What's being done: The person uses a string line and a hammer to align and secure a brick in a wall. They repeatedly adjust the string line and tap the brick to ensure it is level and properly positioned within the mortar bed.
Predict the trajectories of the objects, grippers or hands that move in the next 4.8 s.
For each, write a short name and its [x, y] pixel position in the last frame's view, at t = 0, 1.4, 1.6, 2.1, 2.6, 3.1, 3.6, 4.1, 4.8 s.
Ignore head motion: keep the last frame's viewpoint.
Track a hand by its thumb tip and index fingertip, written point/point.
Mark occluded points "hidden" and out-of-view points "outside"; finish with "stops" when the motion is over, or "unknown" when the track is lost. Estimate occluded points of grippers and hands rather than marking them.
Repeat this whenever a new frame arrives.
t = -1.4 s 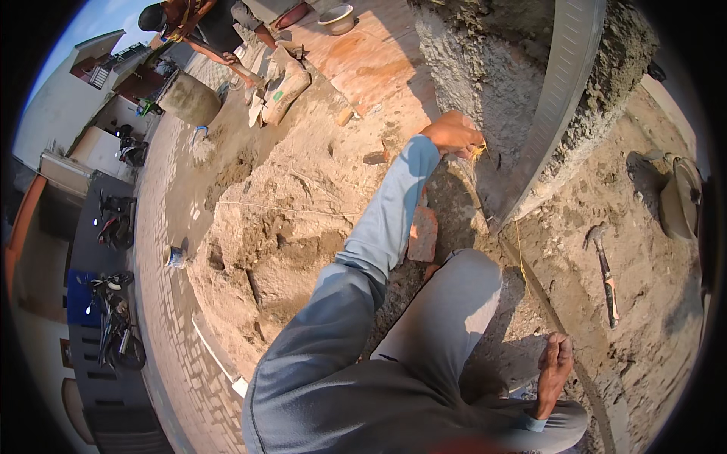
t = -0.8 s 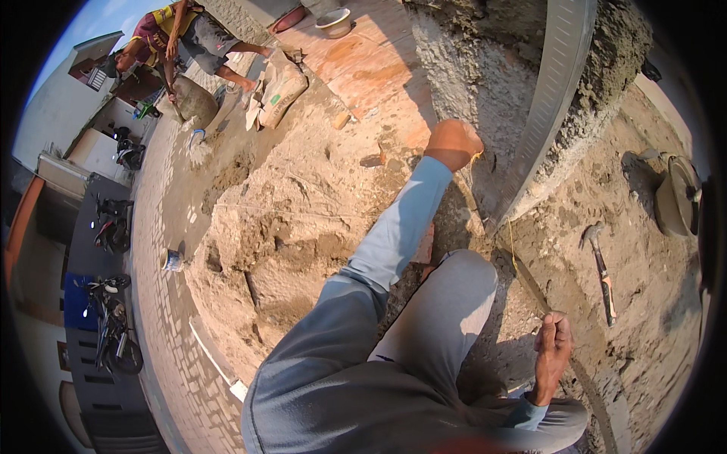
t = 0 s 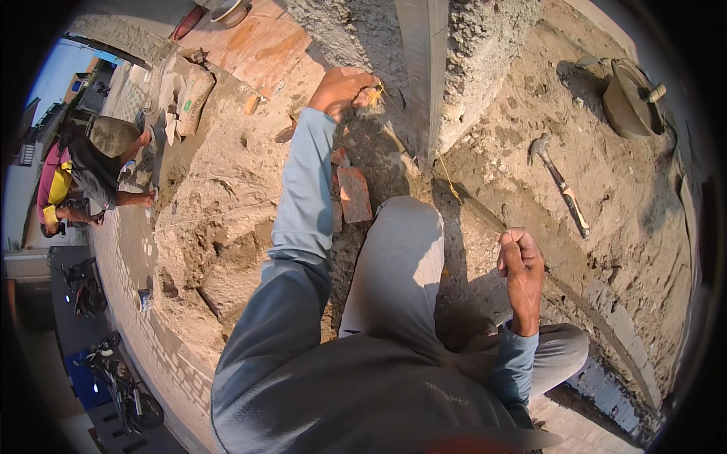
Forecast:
yellow string line: [448, 177] [450, 182] [450, 182] [448, 181] [444, 178] [446, 177] [444, 180] [449, 177] [466, 172]
left hand: [369, 78]/[371, 84] [362, 87]/[371, 85] [367, 91]/[374, 90] [363, 81]/[370, 83] [364, 87]/[366, 87] [369, 82]/[367, 85] [374, 83]/[371, 88] [365, 92]/[364, 94] [268, 93]/[272, 96]
right hand: [507, 235]/[500, 242] [492, 237]/[487, 244] [493, 237]/[487, 244] [488, 239]/[483, 247] [483, 239]/[479, 246] [483, 240]/[479, 247] [482, 239]/[479, 248] [487, 233]/[484, 240] [487, 197]/[481, 206]

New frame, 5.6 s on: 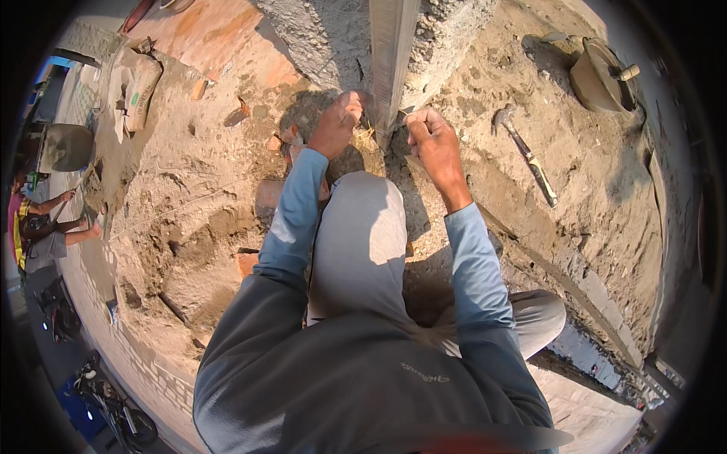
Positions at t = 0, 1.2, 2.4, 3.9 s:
yellow string line: [402, 113] [411, 108] [320, 133] [318, 115]
left hand: [355, 111]/[359, 101] [374, 130]/[373, 129] [302, 111]/[318, 105] [305, 109]/[314, 111]
right hand: [412, 120]/[409, 129] [423, 107]/[415, 115] [321, 121]/[324, 124] [334, 121]/[323, 106]

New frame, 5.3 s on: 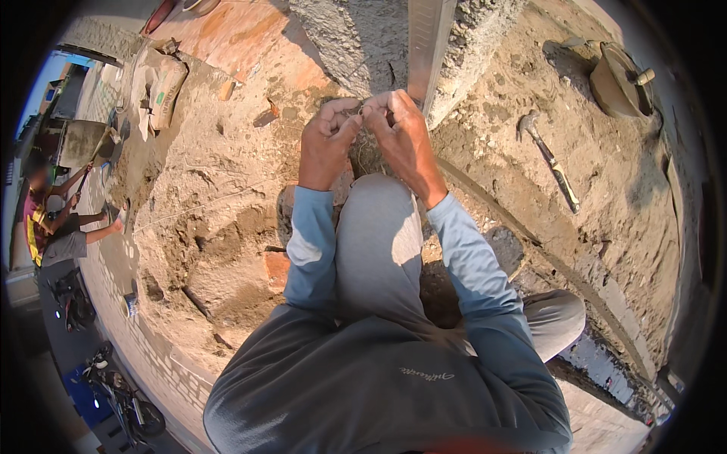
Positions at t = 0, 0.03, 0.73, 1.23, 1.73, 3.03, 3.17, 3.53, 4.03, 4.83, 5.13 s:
yellow string line: [360, 110] [360, 110] [364, 91] [361, 89] [361, 85] [429, 148] [428, 152] [422, 137] [463, 150] stops
left hand: [357, 116]/[360, 113] [358, 118]/[361, 113] [359, 77]/[363, 80] [352, 75]/[356, 76] [356, 67]/[363, 69] [336, 71]/[337, 73] [348, 60]/[352, 64] [357, 58]/[356, 62] [359, 59]/[359, 65] [349, 57]/[349, 65] [353, 57]/[351, 64]
right hand: [373, 111]/[376, 111] [372, 111]/[375, 110] [373, 102]/[372, 97] [370, 94]/[366, 91] [369, 92]/[366, 91] [437, 154]/[439, 142] [438, 161]/[442, 156] [420, 148]/[427, 136] [488, 175]/[475, 168] [492, 186]/[480, 184] [490, 185]/[479, 182]

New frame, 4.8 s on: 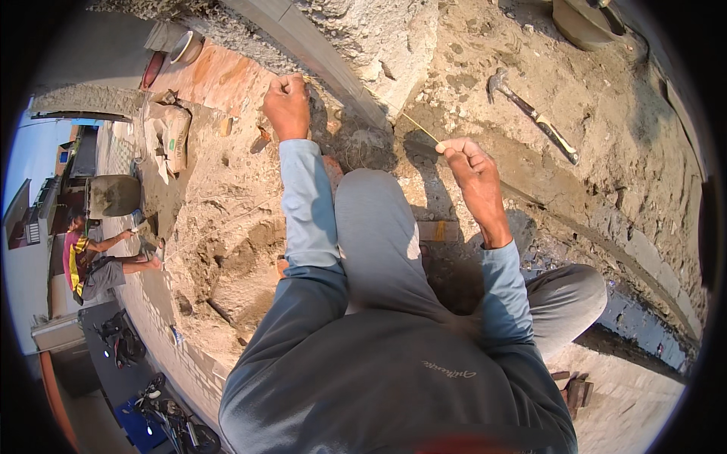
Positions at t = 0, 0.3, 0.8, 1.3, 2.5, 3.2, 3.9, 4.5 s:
yellow string line: [420, 127] [420, 129] [427, 127] [418, 131] [430, 131] [443, 132] [427, 136] [419, 132]
left hand: [297, 76]/[300, 83] [301, 75]/[303, 81] [315, 83]/[321, 84] [334, 133]/[335, 134] [384, 130]/[386, 133] [381, 125]/[383, 126] [380, 128]/[378, 128] [331, 114]/[333, 110]
right hand: [452, 153]/[441, 154] [450, 152]/[440, 152] [466, 151]/[457, 152] [463, 148]/[456, 151] [468, 151]/[464, 154] unknown

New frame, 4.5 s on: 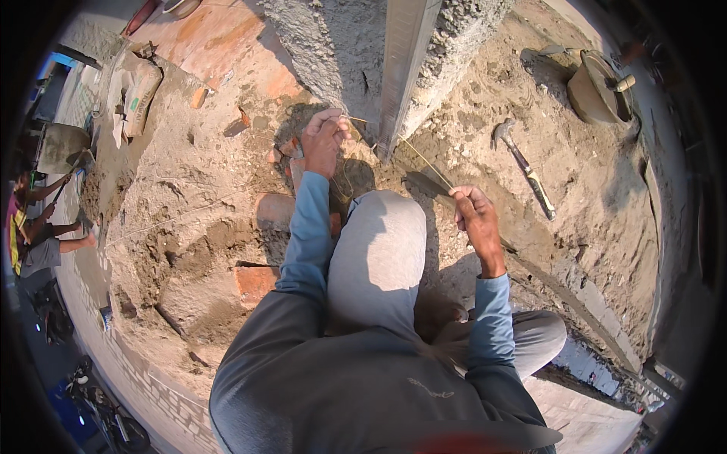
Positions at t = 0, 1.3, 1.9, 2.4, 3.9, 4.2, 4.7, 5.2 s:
claw hammer: [526, 167] [526, 167] [526, 167] [526, 167] [522, 168] [547, 152] [394, 128] [353, 113]
yellow string line: [426, 162] [402, 149] [447, 146] [447, 147] [406, 159] [411, 158] [422, 177] [345, 73]
left hand: [334, 117]/[337, 113] [384, 141]/[388, 137] [324, 77]/[321, 74] [321, 70]/[320, 68] [339, 72]/[336, 69] [335, 73]/[332, 69] [330, 74]/[332, 67] [324, 77]/[337, 69]
right hand: [459, 194]/[451, 195] [414, 157]/[407, 158] [476, 172]/[468, 178] [474, 174]/[465, 181] [525, 169]/[528, 175] [538, 177]/[530, 183] [433, 166]/[424, 130] [397, 138]/[362, 104]

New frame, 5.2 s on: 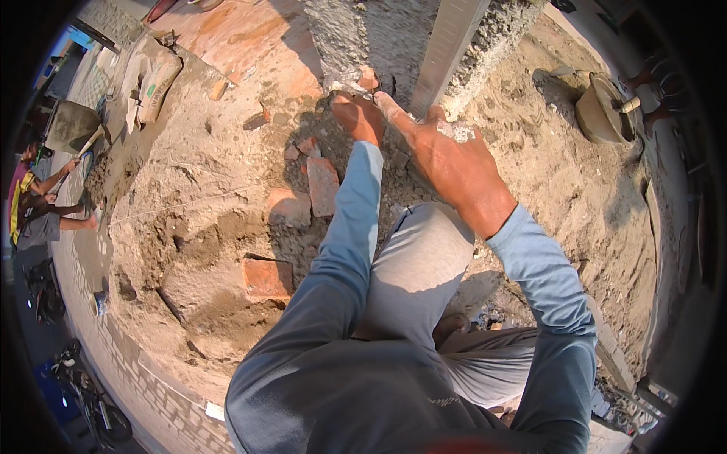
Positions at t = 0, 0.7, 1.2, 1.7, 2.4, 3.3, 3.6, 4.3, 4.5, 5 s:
claw hammer: [389, 110] [379, 108] [351, 116] [352, 123] [342, 131] [341, 128] [339, 131] [339, 147] [359, 118] [337, 130]
left hand: [354, 78]/[366, 73] [370, 73]/[367, 71] [370, 72]/[368, 70] [369, 70]/[371, 72] [373, 70]/[375, 74] [370, 70]/[374, 75] [376, 70]/[381, 75] [380, 87]/[373, 73] stops
right hand: [425, 139]/[395, 103] [413, 135]/[422, 134] [384, 148]/[408, 143] [394, 149]/[411, 136] [394, 146]/[409, 138] [396, 146]/[412, 143] [383, 149]/[411, 140] [367, 173]/[391, 159] [373, 147]/[395, 139] [370, 151]/[391, 151]

